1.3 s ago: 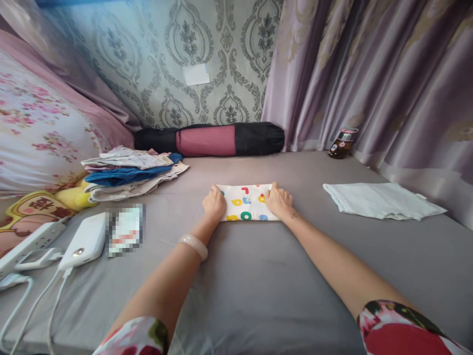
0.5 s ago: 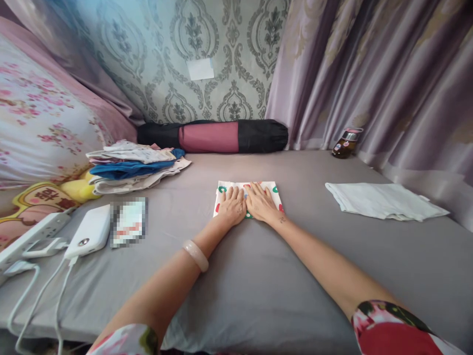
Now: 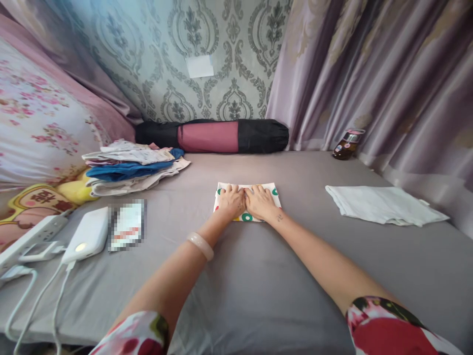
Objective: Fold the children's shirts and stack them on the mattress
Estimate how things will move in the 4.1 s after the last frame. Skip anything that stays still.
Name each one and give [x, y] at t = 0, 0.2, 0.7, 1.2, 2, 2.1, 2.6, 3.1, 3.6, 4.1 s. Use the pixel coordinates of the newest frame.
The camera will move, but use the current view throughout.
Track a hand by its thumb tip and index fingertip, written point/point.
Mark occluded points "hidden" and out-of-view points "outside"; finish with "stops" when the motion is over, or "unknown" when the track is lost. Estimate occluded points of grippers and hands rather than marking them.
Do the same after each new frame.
left hand: [244, 196]/[242, 194] [244, 195]/[243, 191] [243, 191]/[233, 184] [237, 192]/[227, 185] [240, 193]/[232, 185] [245, 196]/[238, 188] [246, 200]/[237, 192] [239, 205]/[229, 195] [237, 205]/[230, 195] [227, 201]/[227, 194]
right hand: [247, 196]/[246, 192] [249, 196]/[247, 188] [253, 194]/[260, 185] [255, 193]/[265, 186] [257, 193]/[263, 184] [254, 195]/[259, 185] [254, 198]/[258, 188] [260, 197]/[264, 188] [241, 194]/[244, 185] [237, 195]/[240, 186]

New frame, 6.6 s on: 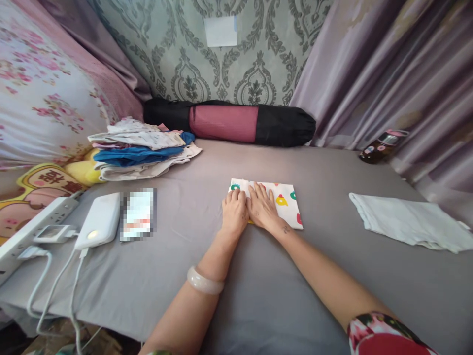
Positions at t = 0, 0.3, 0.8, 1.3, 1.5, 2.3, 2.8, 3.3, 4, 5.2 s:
white shirt with colorful letters: [264, 203] [264, 203] [263, 204] [263, 203] [263, 203] [262, 206] [262, 206] [263, 203] [268, 173] [262, 192]
left hand: [247, 200]/[248, 196] [246, 200]/[246, 197] [258, 207]/[250, 194] [257, 207]/[250, 194] [258, 208]/[252, 194] [241, 185]/[240, 182] [242, 185]/[242, 184] [243, 183]/[244, 181] [242, 166]/[251, 165] [261, 188]/[260, 177]
right hand: [249, 198]/[250, 186] [249, 198]/[249, 187] [262, 198]/[264, 187] [264, 197]/[266, 186] [274, 197]/[279, 185] [277, 191]/[277, 186] [275, 193]/[278, 189] [279, 190]/[274, 185] [294, 176]/[286, 176] [264, 189]/[263, 177]

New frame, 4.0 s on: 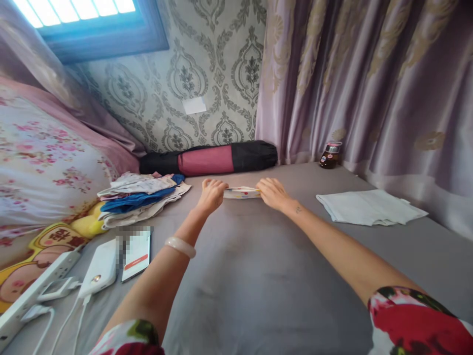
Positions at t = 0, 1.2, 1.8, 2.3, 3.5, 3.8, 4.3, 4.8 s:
white shirt with colorful letters: [242, 192] [246, 210] stops
left hand: [221, 191]/[229, 189] [243, 206]/[242, 198] [243, 205]/[244, 199] [243, 204]/[234, 197] [229, 213]/[226, 205] [229, 213]/[226, 206] [224, 212]/[223, 207] [211, 214]/[215, 207]
right hand: [262, 190]/[258, 191] [246, 207]/[244, 197] [245, 205]/[244, 197] [247, 204]/[254, 195] [251, 206]/[255, 197] [245, 204]/[248, 196] [242, 206]/[246, 198] [233, 206]/[237, 197]

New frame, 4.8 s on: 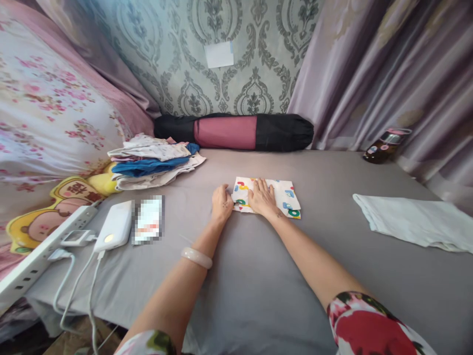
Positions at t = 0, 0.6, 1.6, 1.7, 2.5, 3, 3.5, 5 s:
left hand: [225, 193]/[230, 187] [224, 194]/[229, 187] [225, 192]/[228, 186] [226, 193]/[230, 185] [248, 199]/[250, 191] [251, 203]/[249, 191] [251, 203]/[248, 190] [240, 188]/[236, 188]
right hand: [250, 190]/[255, 180] [241, 188]/[244, 179] [232, 189]/[235, 180] [234, 186]/[235, 180] [252, 189]/[252, 180] unknown

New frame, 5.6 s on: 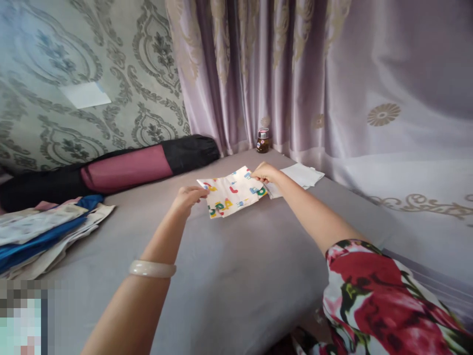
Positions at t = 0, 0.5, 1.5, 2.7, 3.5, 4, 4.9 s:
white shirt with colorful letters: [233, 191] [282, 175] [292, 173] [290, 177] [292, 173] stops
left hand: [212, 190]/[207, 193] [261, 178]/[259, 180] [275, 179]/[273, 182] unknown
right hand: [251, 180]/[254, 179] [296, 165]/[297, 167] [309, 158]/[309, 158] [296, 163]/[294, 162] [281, 169]/[280, 166] [278, 173]/[277, 170] [266, 183]/[262, 178]

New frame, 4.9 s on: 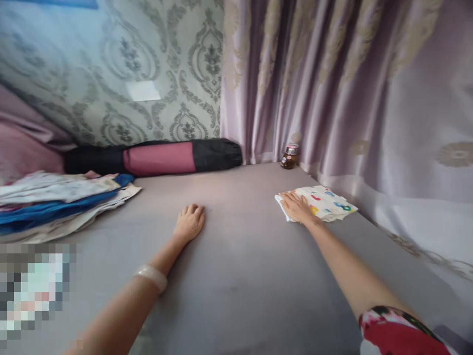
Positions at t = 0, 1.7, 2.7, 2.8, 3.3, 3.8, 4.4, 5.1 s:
white shirt with colorful letters: [319, 202] [295, 201] stops
white shirt with tiny print: [52, 187] [34, 184] [155, 184] [160, 186] [178, 199] [181, 199] [187, 196] [185, 201]
left hand: [203, 214]/[204, 208] outside [143, 143]/[146, 140] [157, 150]/[163, 149] [205, 188]/[201, 168] [204, 197]/[208, 178] [200, 194]/[202, 194] [144, 178]/[147, 174]
right hand: [285, 202]/[280, 196] [221, 214]/[222, 206] [221, 215]/[216, 214] [219, 217]/[214, 217] [212, 222]/[199, 213] [211, 223]/[202, 205] [210, 215]/[205, 203] [243, 193]/[241, 187]

